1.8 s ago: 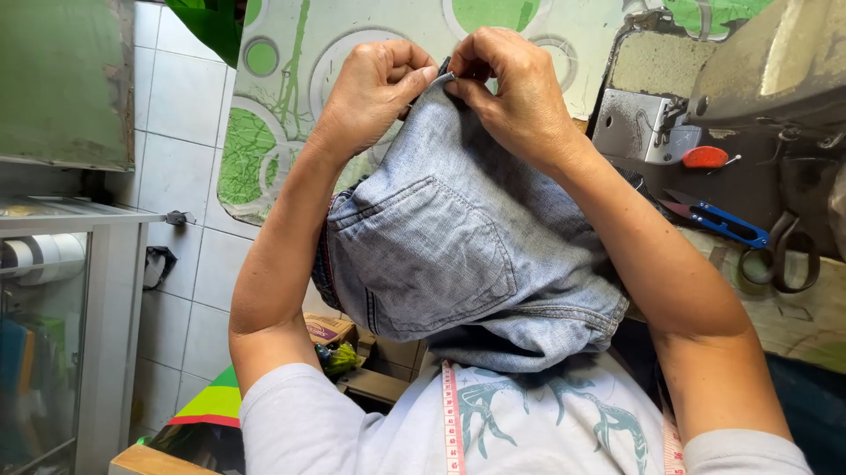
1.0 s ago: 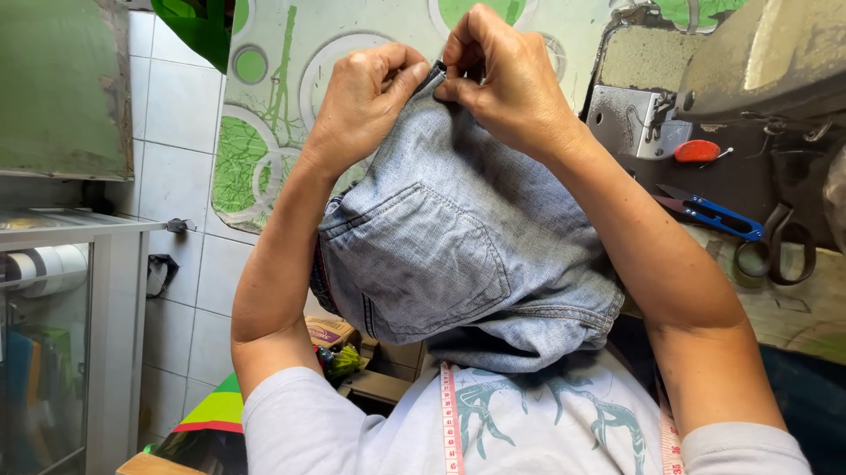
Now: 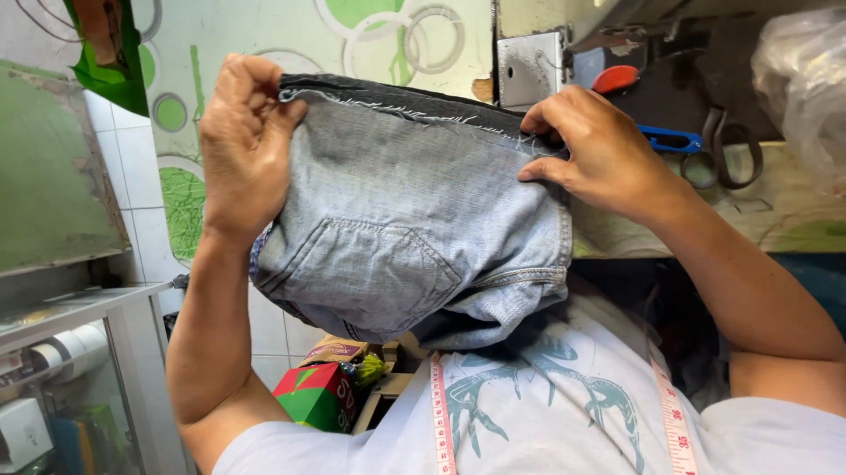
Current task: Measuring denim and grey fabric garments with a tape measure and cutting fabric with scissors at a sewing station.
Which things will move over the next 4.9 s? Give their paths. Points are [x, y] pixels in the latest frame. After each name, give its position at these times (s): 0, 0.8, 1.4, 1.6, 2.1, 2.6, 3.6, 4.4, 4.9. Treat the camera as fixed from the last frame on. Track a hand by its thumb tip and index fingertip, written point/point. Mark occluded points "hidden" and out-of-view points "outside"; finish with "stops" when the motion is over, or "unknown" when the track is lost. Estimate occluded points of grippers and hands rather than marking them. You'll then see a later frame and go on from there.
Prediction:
light blue denim shorts: [410, 218] [421, 232] [428, 228] [429, 231] [429, 231] [426, 237] [298, 405] outside [519, 470]
dark grey fabric garment: [410, 102] [422, 122] [418, 119] [420, 121] [414, 122] [402, 134] [248, 331] [390, 414] [508, 405]
left hand: [299, 101]/[291, 92] [271, 113]/[251, 113] [271, 118]/[250, 120] [268, 123]/[250, 119] [273, 123]/[247, 128] [269, 143]/[235, 152] outside outside outside
right hand: [520, 178]/[530, 134] [557, 183]/[565, 173] [555, 180]/[570, 165] [562, 183]/[577, 170] [569, 172]/[557, 166] [534, 183]/[549, 157] [455, 315]/[481, 300] [569, 304]/[595, 292] [689, 372]/[735, 345]

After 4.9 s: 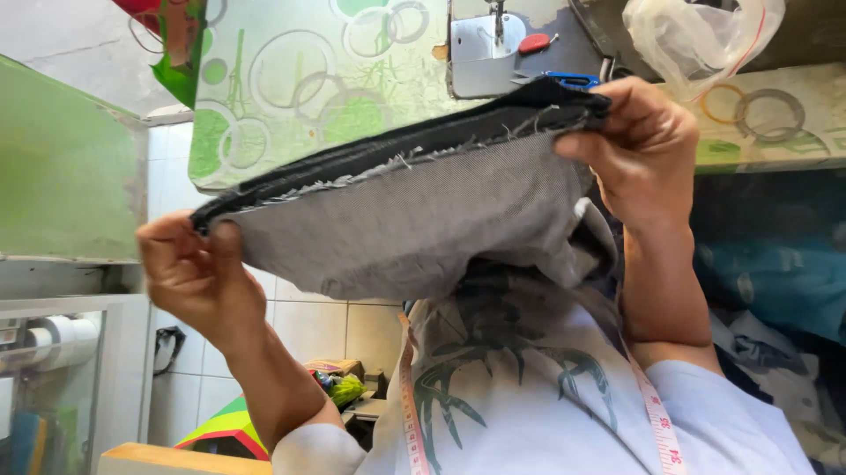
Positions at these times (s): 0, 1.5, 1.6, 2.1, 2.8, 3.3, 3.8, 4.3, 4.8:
light blue denim shorts: [423, 224] [406, 146] [408, 152] [411, 150] [415, 140] stops
dark grey fabric garment: [410, 142] [453, 121] [457, 123] [456, 124] [459, 124] [464, 124] [464, 123] [466, 120] [457, 115]
left hand: [224, 223]/[197, 234] [492, 115]/[490, 77] [499, 118]/[489, 83] [507, 120]/[505, 94] [499, 103]/[514, 93] [494, 99]/[505, 96] [498, 110]/[509, 95] stops
right hand: [554, 142]/[581, 111] [504, 111]/[517, 98] [508, 113]/[520, 103] [526, 106]/[533, 101] [531, 100]/[521, 94] [528, 100]/[522, 94] [529, 98]/[525, 92] [522, 103]/[524, 89] [542, 49]/[537, 29]

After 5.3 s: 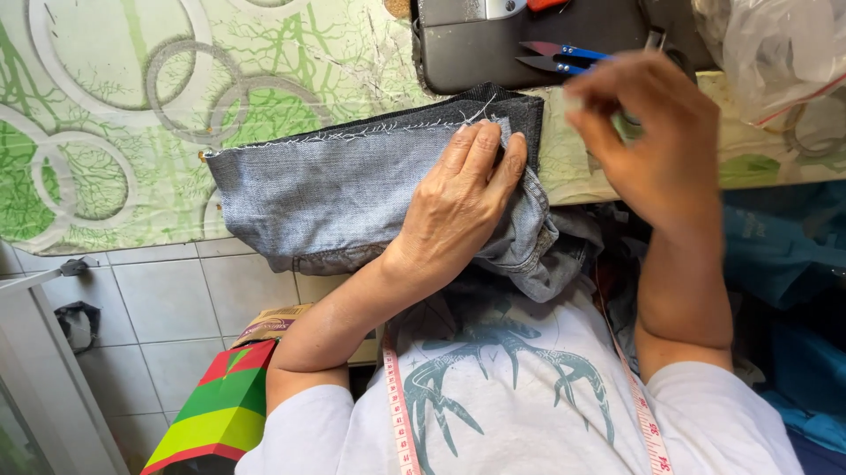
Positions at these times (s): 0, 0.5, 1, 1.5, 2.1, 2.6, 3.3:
pink tape measure: [646, 422] [634, 368] [686, 353] [690, 412] [627, 262] [614, 141] [601, 252]
left hand: [500, 153]/[519, 138] [502, 149]/[531, 133] [492, 146]/[518, 140] [485, 142]/[504, 144] [492, 148]/[504, 141] [495, 150]/[508, 154] [497, 150]/[517, 139]
right hand: [570, 106]/[575, 97] outside [645, 249]/[637, 247] [591, 250]/[593, 251] [644, 219]/[640, 214] [670, 79]/[627, 47] [525, 65]/[523, 33]

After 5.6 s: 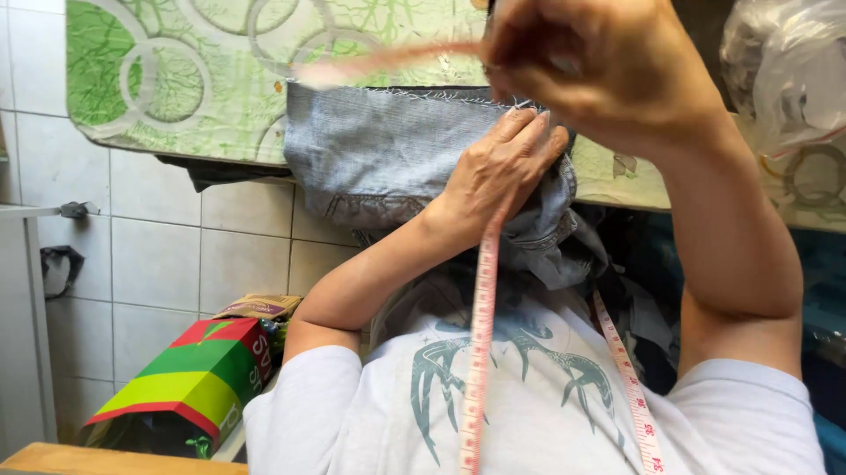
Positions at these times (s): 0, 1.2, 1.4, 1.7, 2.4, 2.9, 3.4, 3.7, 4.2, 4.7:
light blue denim shorts: [423, 158] [436, 150] [438, 148] [438, 145] [431, 146] [434, 145] [433, 145] [434, 142] [430, 145] [425, 149]
pink tape measure: [488, 264] [590, 241] [597, 251] [595, 248] [598, 254] [577, 246] [579, 246] [581, 245] [579, 244] [573, 247]
left hand: [542, 139]/[555, 145] [549, 131]/[565, 121] [551, 136]/[565, 122] [552, 131]/[572, 121] [545, 135]/[566, 113] [548, 127]/[564, 109] [543, 131]/[554, 119] [540, 121]/[571, 110] [545, 133]/[574, 110] [543, 113]/[549, 131]
right hand: [496, 76]/[496, 62] [620, 121]/[622, 127] [626, 127]/[631, 142] [631, 125]/[634, 139] [623, 127]/[626, 133] [576, 120]/[590, 125] stops

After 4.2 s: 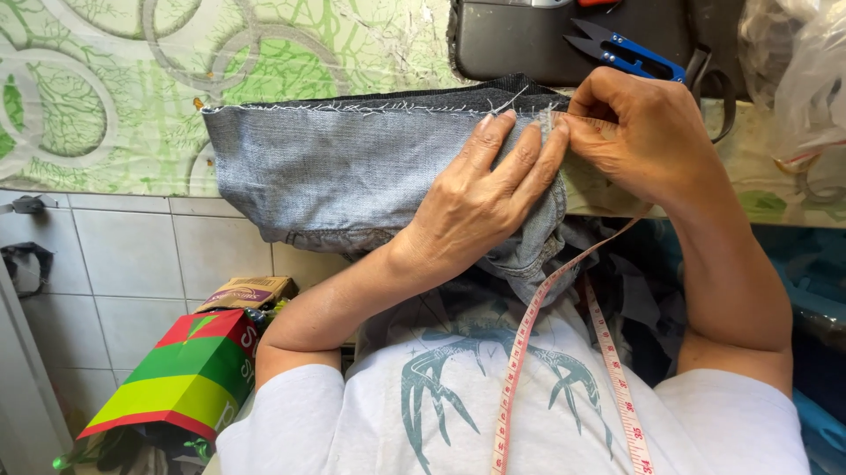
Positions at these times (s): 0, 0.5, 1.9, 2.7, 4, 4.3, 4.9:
orange tailor's chalk: [596, 3] [596, 3] [596, 3] [596, 3] hidden [621, 11] [554, 100]
left hand: [527, 155]/[562, 128] [525, 131]/[532, 151] [532, 146]/[540, 114] [528, 139]/[556, 142] [535, 145]/[552, 127] [532, 142]/[547, 124] [528, 137]/[545, 116]

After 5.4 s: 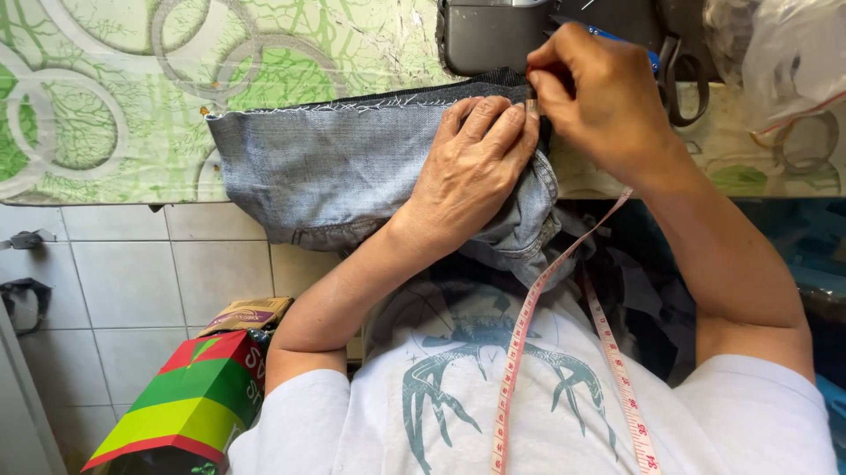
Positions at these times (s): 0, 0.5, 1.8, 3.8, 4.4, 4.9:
light blue denim shorts: [387, 172] [388, 179] [362, 459] hidden hidden hidden
dark grey fabric garment: [443, 90] [443, 90] [443, 90] [420, 152] [364, 146] [360, 152]
pink tape measure: [562, 259] [560, 250] [521, 309] stops
left hand: [520, 127]/[532, 108] [515, 135]/[533, 123] outside [458, 43]/[484, 45] [533, 120]/[526, 149] [526, 123]/[535, 84]
right hand: [537, 71]/[534, 63] outside/[646, 22] [503, 198]/[522, 119] [502, 201]/[528, 141] [546, 143]/[569, 99] [544, 154]/[567, 115]

